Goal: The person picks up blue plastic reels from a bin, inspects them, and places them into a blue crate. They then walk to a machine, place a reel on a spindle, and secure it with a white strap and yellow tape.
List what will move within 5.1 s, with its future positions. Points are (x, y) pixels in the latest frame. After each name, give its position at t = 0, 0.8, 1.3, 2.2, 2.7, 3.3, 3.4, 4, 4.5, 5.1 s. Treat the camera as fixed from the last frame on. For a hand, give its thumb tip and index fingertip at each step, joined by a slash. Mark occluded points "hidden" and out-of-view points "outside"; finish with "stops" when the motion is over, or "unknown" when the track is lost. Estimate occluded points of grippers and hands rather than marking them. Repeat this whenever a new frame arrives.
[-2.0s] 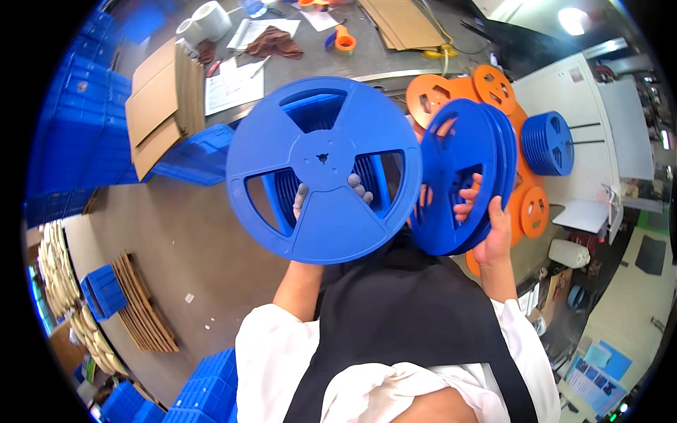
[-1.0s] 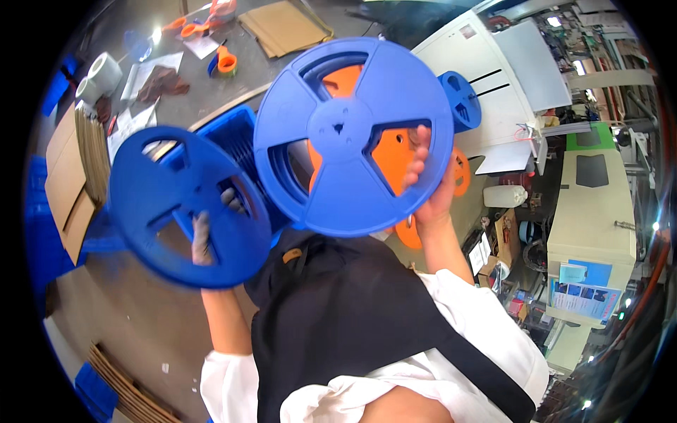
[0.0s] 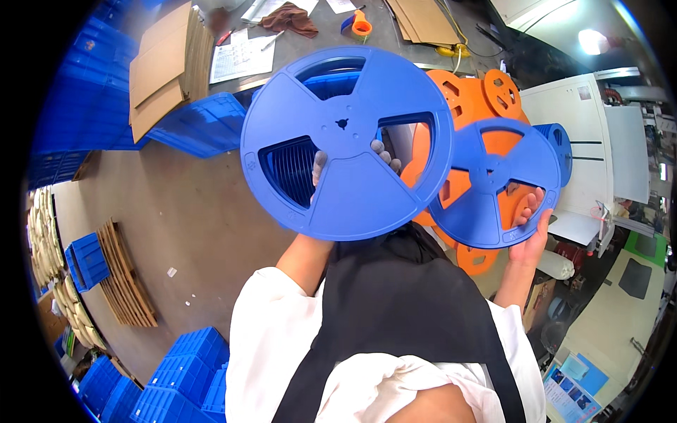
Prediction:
stack of blue plastic reels: (343, 143) (300, 138) (398, 147) (390, 150) (340, 151) (360, 134) (355, 134) (351, 147) (372, 175) (382, 171)
blue plastic reel: (343, 132) (302, 133) hidden hidden hidden hidden hidden hidden hidden hidden
blue plastic reel: (492, 180) (478, 128) (405, 143) (391, 146) (485, 84) (362, 127) (356, 129) (352, 142) (376, 172) (387, 169)
left hand: (320, 152)/(376, 143) (302, 158)/(330, 136) (375, 178)/(410, 164) (381, 179)/(426, 166) (359, 161)/(371, 150) (345, 163)/(396, 143) (334, 158)/(389, 142) (329, 164)/(379, 157) (347, 187)/(388, 180) (359, 187)/(390, 177)
right hand: (550, 209)/(539, 191) (559, 199)/(546, 166) (471, 182)/(502, 155) (476, 173)/(472, 153) (494, 193)/(505, 158) (414, 206)/(411, 174) (468, 171)/(481, 134) (428, 162)/(437, 123) (389, 147)/(399, 142) (414, 129)/(413, 123)

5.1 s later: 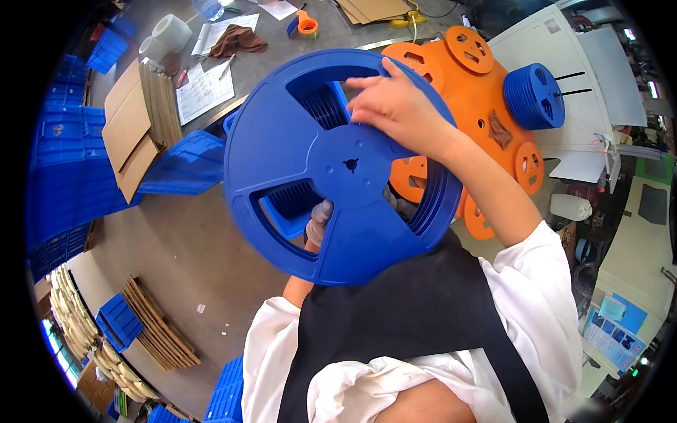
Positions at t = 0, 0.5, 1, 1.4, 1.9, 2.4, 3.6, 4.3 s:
stack of blue plastic reels: (345, 169) (315, 162) (281, 179) (305, 165) (307, 166) (310, 164) (318, 177) (295, 169)
blue plastic reel: (347, 166) (345, 153) (390, 125) (307, 161) (309, 163) (311, 161) (320, 175) (294, 164)
left hand: (325, 192)/(357, 172) (347, 184)/(347, 163) (292, 179)/(321, 160) (301, 213)/(352, 158) (295, 200)/(347, 154) (298, 197)/(349, 153) (300, 216)/(354, 172) (283, 189)/(323, 168)
right hand: (362, 118)/(360, 112) (353, 202)/(363, 131) (484, 140)/(430, 114) (400, 172)/(411, 122) (368, 166)/(364, 149) (372, 159)/(368, 147) (321, 255)/(273, 179) (396, 146)/(387, 143)

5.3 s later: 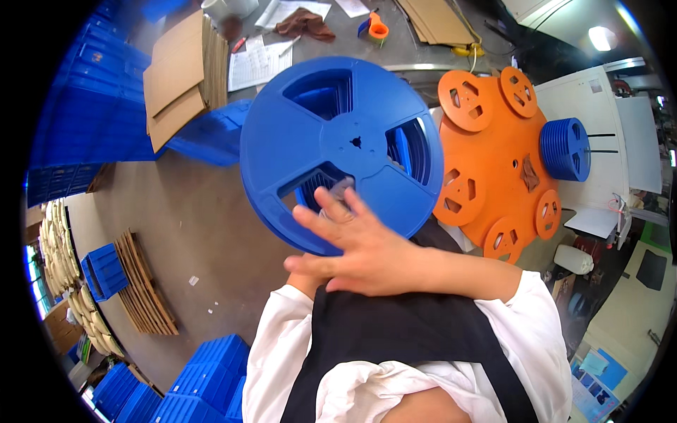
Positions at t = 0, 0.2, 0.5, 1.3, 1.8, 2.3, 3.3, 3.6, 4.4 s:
stack of blue plastic reels: (344, 153) (342, 150) (317, 153) (317, 152) (321, 174) hidden hidden hidden hidden
blue plastic reel: (348, 148) (343, 145) (327, 147) (326, 151) hidden hidden hidden hidden hidden
left hand: (335, 182)/(373, 157) (331, 171)/(373, 152) (331, 155)/(329, 148) (320, 167)/(321, 151) (324, 209)/(320, 211) (413, 240)/(416, 230) (561, 253)/(559, 245) (576, 245)/(575, 238) (621, 205)/(620, 199)
right hand: (336, 274)/(296, 252) (406, 187)/(415, 133) (456, 196)/(454, 187) (441, 231)/(438, 226) (452, 288)/(450, 286) (467, 324)/(466, 320) (512, 329)/(513, 328) (529, 314)/(527, 314) (592, 261)/(589, 262)

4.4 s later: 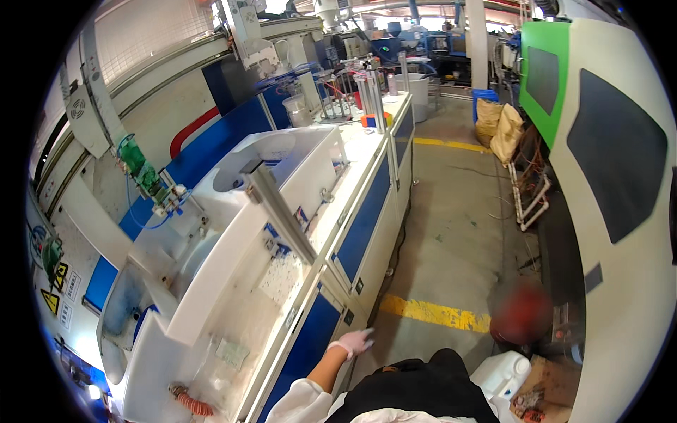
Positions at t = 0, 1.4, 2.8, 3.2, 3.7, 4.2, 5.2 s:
left hand: (372, 343)/(371, 330) (362, 174)/(357, 166) (354, 175)/(348, 169) (352, 176)/(348, 170) (352, 172)/(348, 165) (352, 181)/(350, 179) (357, 187)/(351, 178)
right hand: (482, 400)/(485, 400) (330, 107)/(326, 108) (314, 114)/(314, 114) (303, 94)/(302, 90) (303, 96)/(294, 106) (279, 107)/(280, 109) (307, 107)/(310, 102)

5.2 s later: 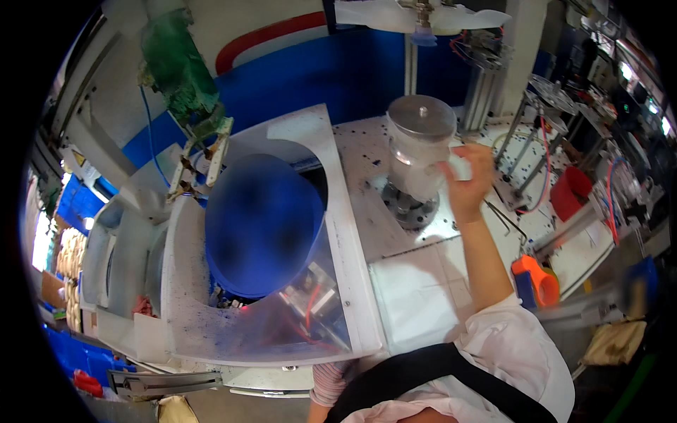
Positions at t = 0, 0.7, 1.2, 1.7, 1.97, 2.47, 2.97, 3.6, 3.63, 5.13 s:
left hand: (351, 363)/(357, 350) (342, 359)/(353, 347) (342, 367)/(350, 353) (349, 379)/(354, 363) (359, 385)/(364, 371) (414, 365)/(425, 352) (400, 373)/(410, 366) (402, 382)/(413, 374) (403, 382)/(413, 374) (416, 332)/(421, 317)
right hand: (437, 159)/(454, 151) (412, 150)/(412, 132) (402, 160)/(399, 132) (475, 68)/(457, 64) (434, 83)/(406, 98) (445, 233)/(448, 222) (416, 326)/(422, 320) (421, 324)/(427, 319) (420, 325)/(427, 319) (420, 327)/(432, 317)

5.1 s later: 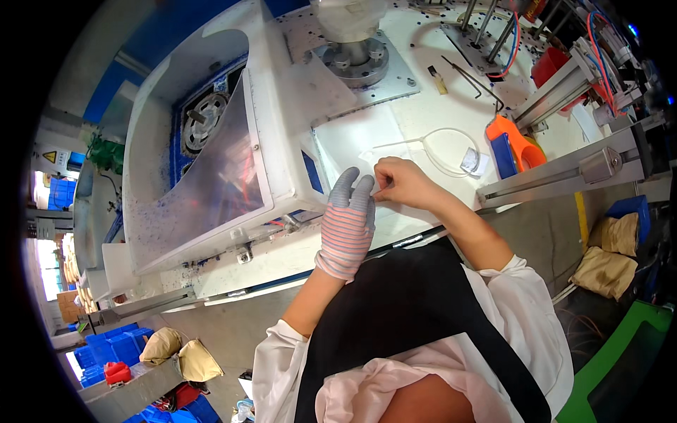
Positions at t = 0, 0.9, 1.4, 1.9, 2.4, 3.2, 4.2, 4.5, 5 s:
translucent white sheet: (365, 164) (359, 99) outside outside outside outside stops
white zip tie loop: (451, 152) (451, 152) (453, 150) (455, 147) (457, 144) outside outside outside outside
left hand: (366, 201)/(366, 179) (342, 119)/(300, 22) outside outside outside outside outside outside outside
right hand: (376, 199)/(388, 186) (351, 38)/(353, 31) outside outside (442, 159)/(447, 153) outside outside outside outside

